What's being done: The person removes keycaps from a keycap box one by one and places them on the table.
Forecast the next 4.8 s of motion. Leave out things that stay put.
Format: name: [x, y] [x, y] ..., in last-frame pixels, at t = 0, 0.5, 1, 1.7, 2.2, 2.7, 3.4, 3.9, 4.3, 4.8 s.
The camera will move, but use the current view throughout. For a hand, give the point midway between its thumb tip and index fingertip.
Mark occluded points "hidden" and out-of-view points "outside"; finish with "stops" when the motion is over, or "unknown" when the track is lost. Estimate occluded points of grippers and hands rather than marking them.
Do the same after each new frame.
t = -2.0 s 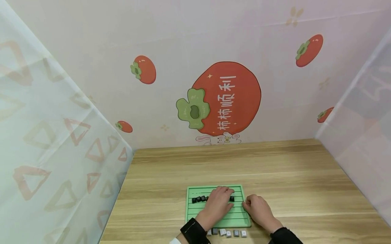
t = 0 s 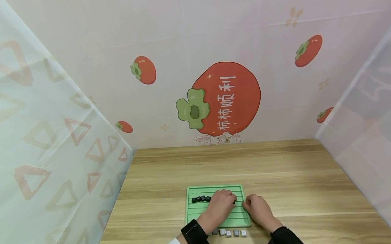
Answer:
black keycap: [234, 202] [237, 211] [239, 219] [244, 237] [245, 241] hidden hidden hidden hidden [242, 241]
left hand: [234, 206] [238, 214] [239, 224] [244, 240] outside outside outside outside [244, 239] [238, 222]

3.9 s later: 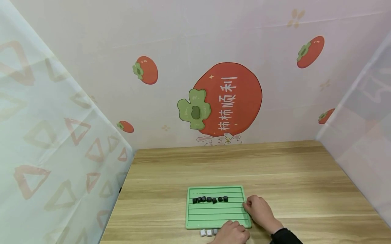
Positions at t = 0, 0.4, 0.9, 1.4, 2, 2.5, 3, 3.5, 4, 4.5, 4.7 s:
black keycap: [225, 199] [225, 199] [225, 199] [225, 199] [225, 199] [227, 199] [228, 199] [230, 199] [234, 205] [237, 213] [238, 217]
left hand: outside [245, 240] [239, 222] [228, 203] [226, 200] [225, 202] [226, 202] [229, 203] [233, 209] [237, 216] [238, 221]

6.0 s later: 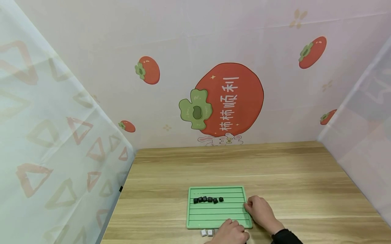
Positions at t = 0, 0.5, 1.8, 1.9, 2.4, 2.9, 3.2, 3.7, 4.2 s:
black keycap: [246, 242] hidden hidden hidden hidden outside stops
left hand: outside outside outside outside outside [240, 238] [232, 221] [224, 204] [220, 200]

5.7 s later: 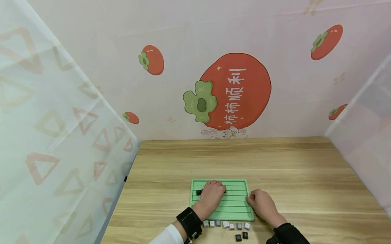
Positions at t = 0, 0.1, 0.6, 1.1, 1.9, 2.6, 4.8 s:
black keycap: [225, 192] [225, 192] [225, 193] [225, 193] [229, 204] [233, 216] [234, 238]
left hand: [221, 194] [221, 194] [222, 196] [223, 196] [228, 206] [232, 219] [237, 242]

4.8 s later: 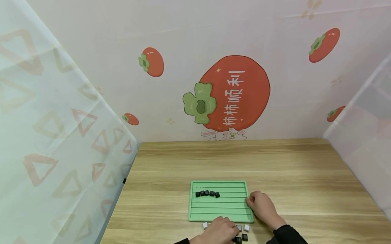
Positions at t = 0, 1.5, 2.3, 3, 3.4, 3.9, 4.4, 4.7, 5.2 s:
black keycap: [218, 195] [218, 195] [218, 195] [218, 195] [218, 195] [219, 195] [220, 195] [222, 196] [225, 203]
left hand: outside [229, 221] [220, 203] [215, 197] [216, 196] [216, 196] [217, 196] [220, 197] [223, 205]

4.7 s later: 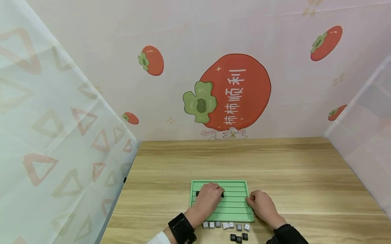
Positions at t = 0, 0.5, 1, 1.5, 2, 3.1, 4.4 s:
black keycap: [222, 195] [225, 202] [226, 210] [228, 220] [228, 231] [229, 236] [227, 234]
left hand: [220, 197] [223, 205] [225, 212] [226, 224] [227, 234] [227, 236] [224, 206]

